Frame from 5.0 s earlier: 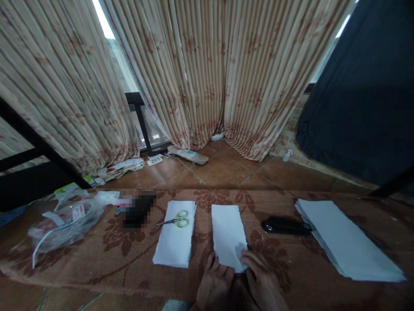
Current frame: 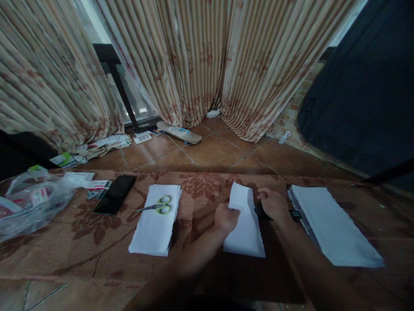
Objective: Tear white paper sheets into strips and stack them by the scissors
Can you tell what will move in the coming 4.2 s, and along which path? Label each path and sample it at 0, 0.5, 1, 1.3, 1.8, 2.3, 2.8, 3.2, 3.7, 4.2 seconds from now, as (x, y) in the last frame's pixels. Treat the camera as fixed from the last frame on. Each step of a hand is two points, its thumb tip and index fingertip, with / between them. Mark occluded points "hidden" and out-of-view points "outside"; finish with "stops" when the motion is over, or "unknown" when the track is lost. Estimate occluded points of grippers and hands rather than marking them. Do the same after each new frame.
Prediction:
bundle of white paper strips: (245, 219) (243, 220) (236, 216) (231, 213) (232, 202) (238, 190) (240, 188) (243, 186) (242, 187) (237, 185)
right hand: (263, 194)/(257, 193) (260, 199)/(255, 196) (280, 214)/(275, 208) (251, 236)/(244, 238) (267, 227)/(259, 224) (274, 191)/(269, 191) (262, 194)/(257, 193) (261, 195)/(256, 195) (261, 197)/(255, 196) (283, 189)/(276, 187)

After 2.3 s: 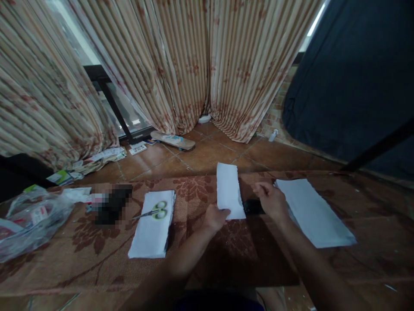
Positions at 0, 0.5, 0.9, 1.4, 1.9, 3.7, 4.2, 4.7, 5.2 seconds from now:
bundle of white paper strips: (229, 190) (231, 188) (233, 186) (233, 187) (227, 185) (295, 209) stops
right hand: (258, 187)/(254, 188) (250, 191)/(246, 191) (249, 192)/(245, 192) (249, 194)/(245, 194) (264, 184)/(261, 183) unknown

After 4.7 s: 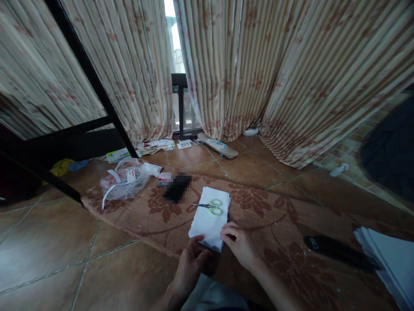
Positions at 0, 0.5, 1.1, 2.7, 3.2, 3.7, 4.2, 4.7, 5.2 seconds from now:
white paper strip: (211, 219) (235, 217) (269, 236) (265, 229) (265, 229) (265, 229) hidden hidden hidden
white paper strip: hidden (207, 219) (207, 219) (211, 220) (209, 209) (254, 228) (261, 233) stops
left hand: (211, 250)/(204, 238) (209, 246)/(198, 234) (264, 276)/(273, 262) unknown
right hand: (222, 235)/(220, 239) (255, 233)/(246, 226) (286, 274)/(273, 267) (224, 234)/(220, 241) (221, 217)/(218, 219) (287, 259)/(276, 251) (289, 275)/(271, 259) stops

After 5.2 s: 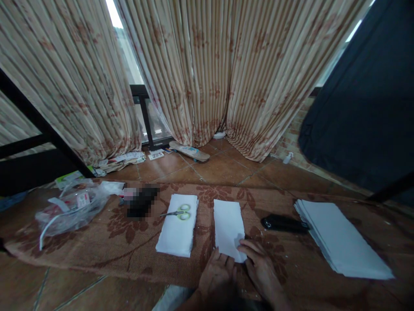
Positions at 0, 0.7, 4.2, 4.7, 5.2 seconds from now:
white paper strip: (179, 225) (179, 225) (222, 218) (229, 227) (230, 227)
left hand: (235, 269)/(236, 267) (215, 262)/(218, 242) unknown
right hand: (250, 260)/(235, 250) (251, 256)/(236, 248) (244, 254)/(234, 249) (250, 259)/(238, 252) (250, 260)/(237, 254)

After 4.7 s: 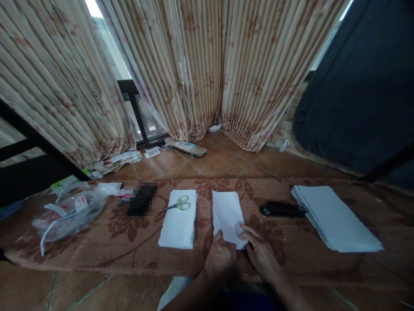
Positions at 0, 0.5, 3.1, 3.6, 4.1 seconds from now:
white paper strip: (179, 219) (179, 219) (179, 222) (176, 211) (225, 214)
right hand: (250, 245)/(238, 240) (250, 246)/(238, 242) (189, 235)/(187, 241) (188, 222)/(180, 221) (246, 239)/(237, 237)

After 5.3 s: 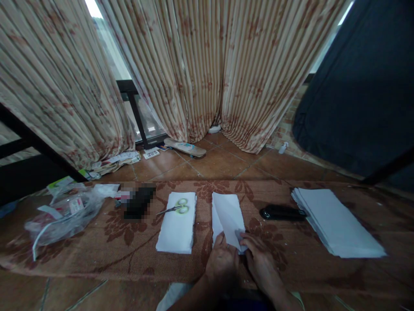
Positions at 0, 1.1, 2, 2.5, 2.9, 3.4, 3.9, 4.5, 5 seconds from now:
white paper strip: (228, 220) (229, 222) (231, 223) (234, 228) (239, 232) (253, 227) (257, 226) stops
left hand: (235, 252)/(237, 252) (211, 234)/(214, 223) (229, 218)/(227, 214) (239, 226)/(232, 214) (246, 228)/(242, 223) (253, 222)/(251, 224) stops
right hand: (251, 252)/(239, 247) (252, 252)/(236, 242) (257, 229)/(251, 217) (253, 219)/(245, 216) (256, 221)/(246, 220) (289, 204)/(281, 207) (269, 191)/(264, 194) stops

